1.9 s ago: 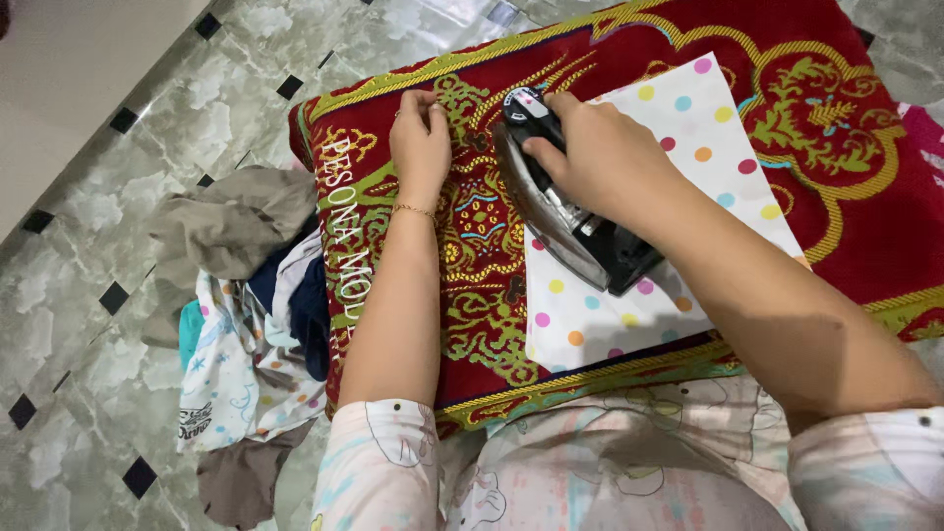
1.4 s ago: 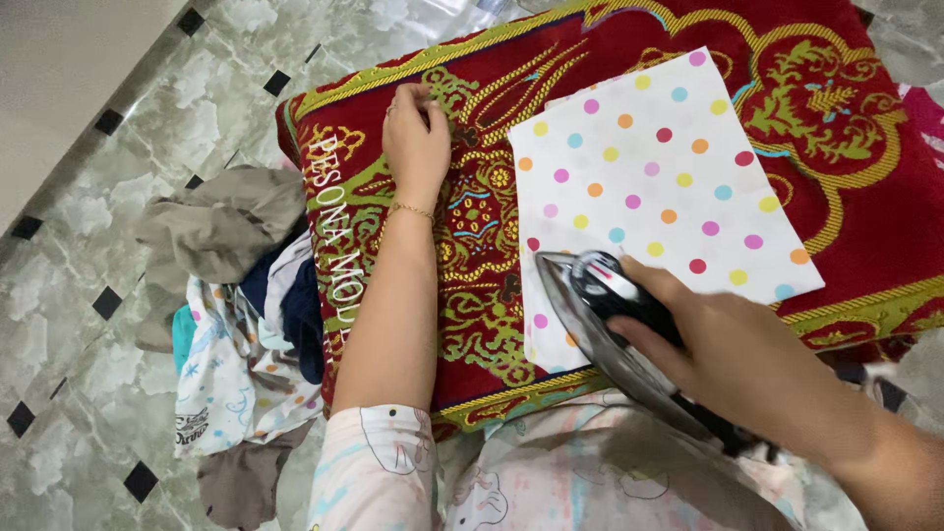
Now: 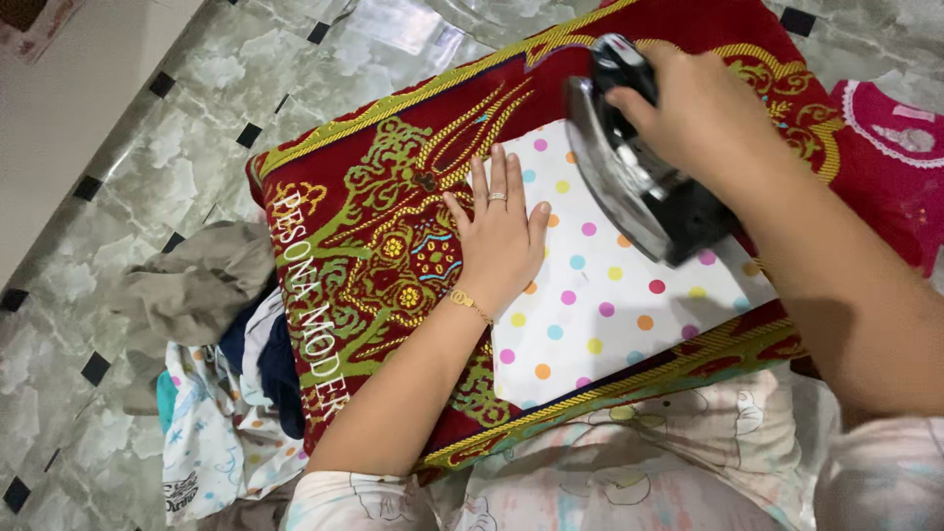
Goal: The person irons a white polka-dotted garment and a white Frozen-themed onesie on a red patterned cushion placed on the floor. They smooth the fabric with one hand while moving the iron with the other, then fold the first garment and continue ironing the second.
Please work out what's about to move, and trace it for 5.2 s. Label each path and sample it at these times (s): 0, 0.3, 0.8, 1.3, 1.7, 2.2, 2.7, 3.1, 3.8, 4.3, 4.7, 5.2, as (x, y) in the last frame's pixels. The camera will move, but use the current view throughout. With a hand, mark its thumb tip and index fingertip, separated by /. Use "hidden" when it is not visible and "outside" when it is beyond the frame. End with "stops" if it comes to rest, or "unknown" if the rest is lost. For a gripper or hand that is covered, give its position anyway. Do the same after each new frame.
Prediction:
black and silver clothes iron: (642, 162) (725, 238) (652, 146) (697, 256) (575, 139) (619, 222) (591, 183) (675, 141) (691, 242) (601, 197) (603, 253) (568, 271)
left hand: (544, 209)/(510, 158) (546, 216)/(515, 159) (558, 217)/(531, 159) (543, 219)/(501, 169) (527, 233)/(491, 186) (519, 251)/(484, 203) (516, 248)/(480, 202) (516, 248)/(479, 201) (512, 248)/(474, 202) (513, 243)/(479, 197) (436, 199)/(396, 172) (429, 195)/(403, 170)
right hand: (618, 100)/(651, 52) (708, 177)/(750, 140) (638, 85)/(668, 54) (673, 210)/(699, 154) (542, 80)/(568, 44) (583, 179)/(603, 129) (561, 138)/(583, 86) (659, 79)/(689, 61) (669, 196)/(695, 148) (569, 149)/(594, 106) (570, 207)/(593, 158) (535, 225)/(554, 178)

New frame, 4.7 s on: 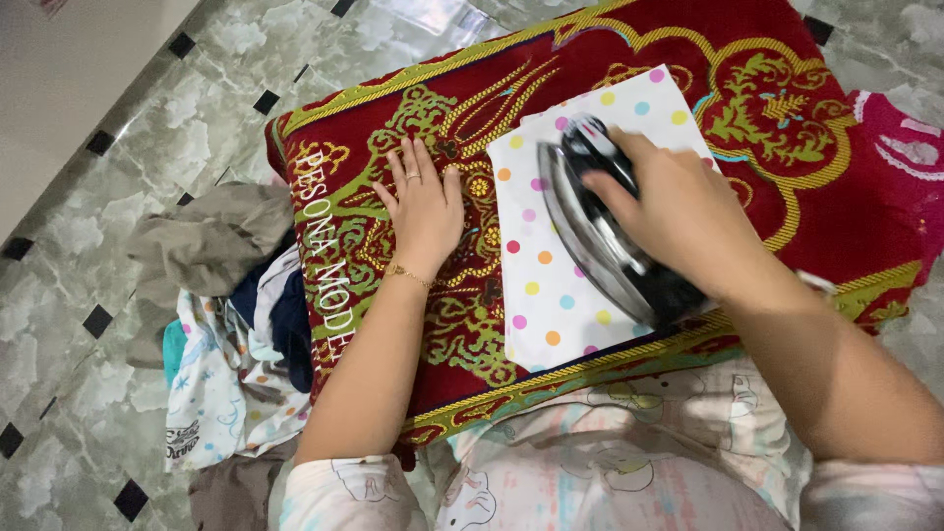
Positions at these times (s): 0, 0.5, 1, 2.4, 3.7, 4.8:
black and silver clothes iron: (617, 229) (581, 244) (549, 267) (705, 177) (751, 29) outside
folded white polka-dot garment: (612, 218) (612, 218) (612, 218) (612, 218) (637, 234) outside
left hand: (453, 169)/(415, 140) (447, 165)/(421, 138) (431, 154)/(417, 133) (560, 241)/(529, 181) (560, 152)/(540, 137) outside
right hand: (590, 180)/(616, 135) (553, 195)/(575, 152) (515, 228)/(528, 182) (690, 121)/(724, 80) (752, 65)/(821, 27) outside

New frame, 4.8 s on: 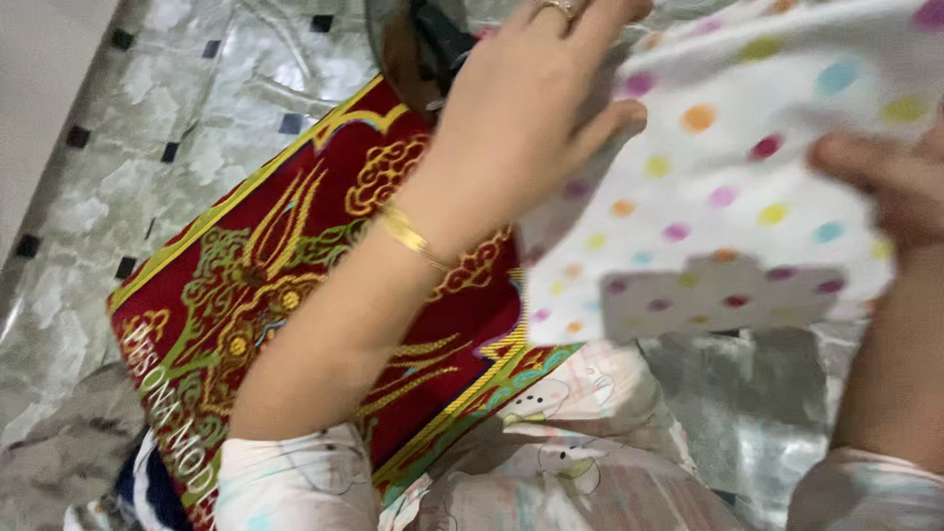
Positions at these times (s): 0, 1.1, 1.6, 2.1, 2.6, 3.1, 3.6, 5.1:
folded white polka-dot garment: (730, 184) (694, 104) (695, 101) (705, 71) (703, 89) (688, 89) stops
left hand: (640, 118)/(634, 20) (618, 250)/(627, 208) (620, 254)/(628, 210) (619, 256)/(626, 209) (621, 263)/(629, 215) (608, 306)/(616, 244) (484, 282)/(463, 226) unknown
right hand: (805, 150)/(813, 91) (725, 103)/(722, 97) (726, 108)/(744, 99) (648, 192)/(662, 136) (656, 187)/(662, 154) (638, 178)/(655, 137) (597, 211)/(587, 191) (370, 247)/(355, 227)

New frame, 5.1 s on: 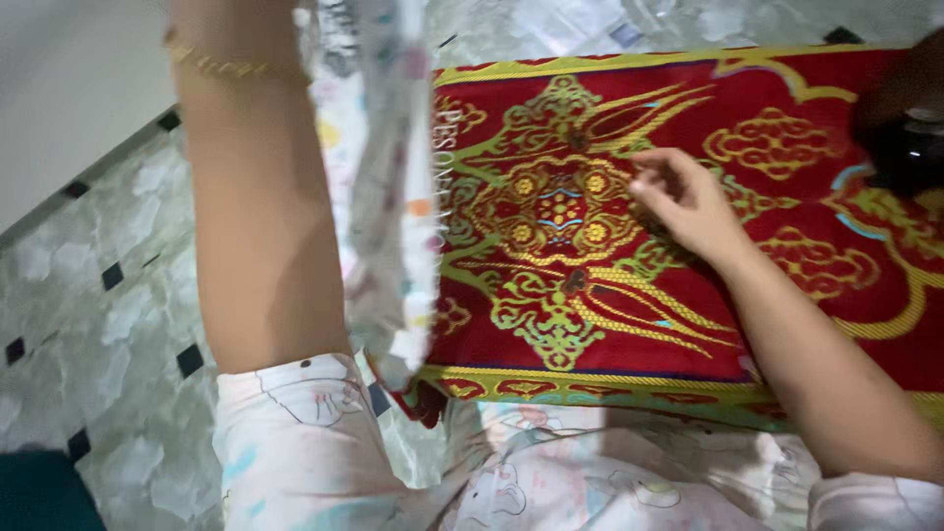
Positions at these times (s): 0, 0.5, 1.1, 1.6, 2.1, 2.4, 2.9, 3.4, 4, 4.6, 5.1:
black and silver clothes iron: (903, 125) (903, 125) (903, 125) (903, 125) (903, 125) (903, 125) (903, 125) (903, 125) outside outside outside
white Frozen-print child's top: hidden (634, 179) (674, 233) (651, 280) (638, 261) (627, 251) (621, 256) (659, 288) (655, 288) (634, 296) (644, 290)
right hand: (631, 190)/(628, 161) (659, 223)/(662, 196) (756, 302)/(762, 252) (884, 220)/(923, 238) (841, 219)/(866, 196) (865, 232)/(886, 222) (728, 295)/(724, 294) (898, 358)/(936, 340) outside outside (893, 177)/(943, 164)

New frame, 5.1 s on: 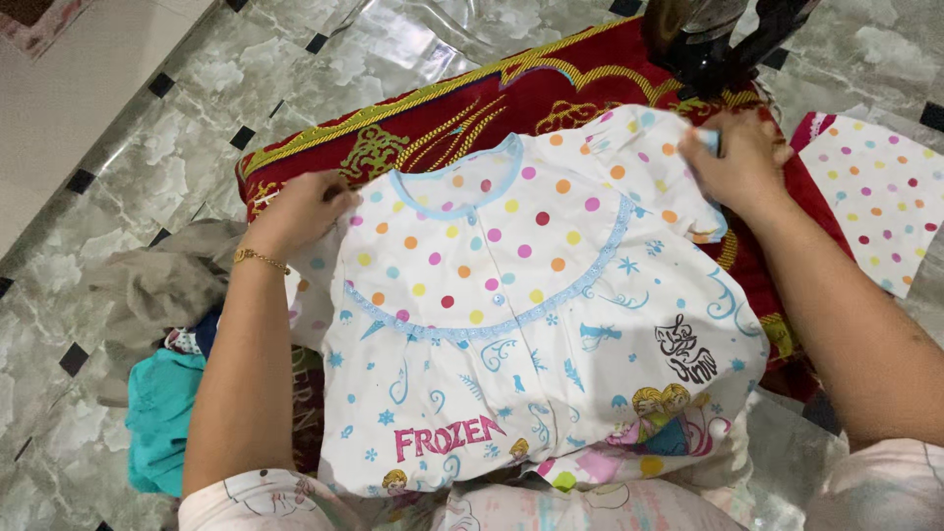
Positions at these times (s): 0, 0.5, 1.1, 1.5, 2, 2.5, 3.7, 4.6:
black and silver clothes iron: (715, 38) (715, 38) (715, 38) (715, 38) (715, 38) (715, 38) (736, 18) (820, 150)
left hand: (354, 196)/(345, 193) (337, 175)/(321, 162) (299, 243)/(270, 243) (293, 260)/(245, 269) (331, 342)/(292, 325) (523, 277)/(511, 222) (703, 280)/(718, 226) (636, 225)/(608, 167)
right hand: (690, 141)/(722, 119) (725, 133)/(766, 109) (685, 237)/(717, 173) (714, 270)/(776, 235) (751, 317)/(790, 287) (645, 197)/(649, 152) outside (814, 107)/(854, 66)

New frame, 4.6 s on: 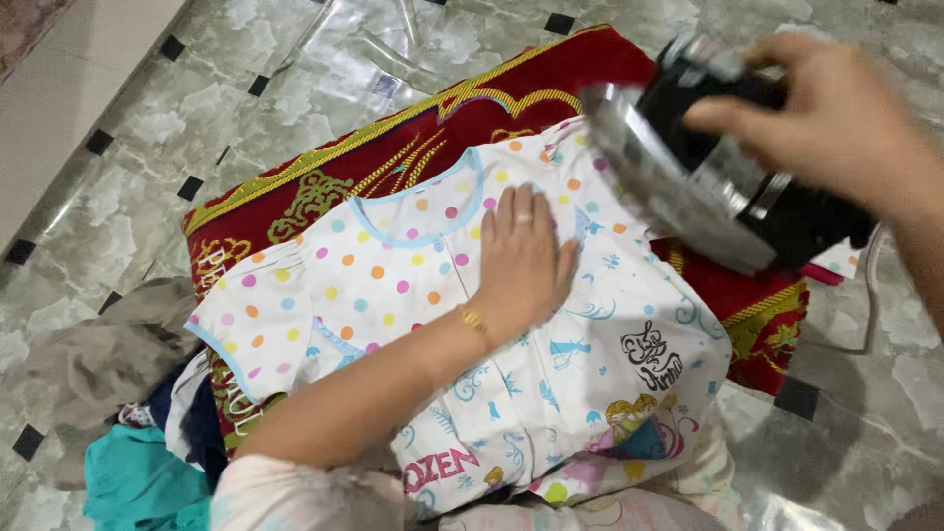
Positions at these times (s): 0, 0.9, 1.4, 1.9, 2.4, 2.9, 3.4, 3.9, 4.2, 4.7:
black and silver clothes iron: (715, 165) (686, 215) (663, 178) (631, 178) (651, 199) (645, 194) (689, 180) (715, 227) (645, 184) (650, 205)
left hand: (575, 245)/(541, 194) (573, 288)/(533, 228) (575, 291)/(534, 229) (577, 293)/(535, 231) stops
right hand: (708, 123)/(737, 83) (656, 176)/(687, 126) (637, 135)/(670, 95) (598, 137)/(627, 87) (621, 166)/(650, 113) (614, 160)/(639, 104) (664, 143)/(698, 100) (691, 187)/(725, 142) (621, 152)/(648, 100) (618, 173)/(646, 118)

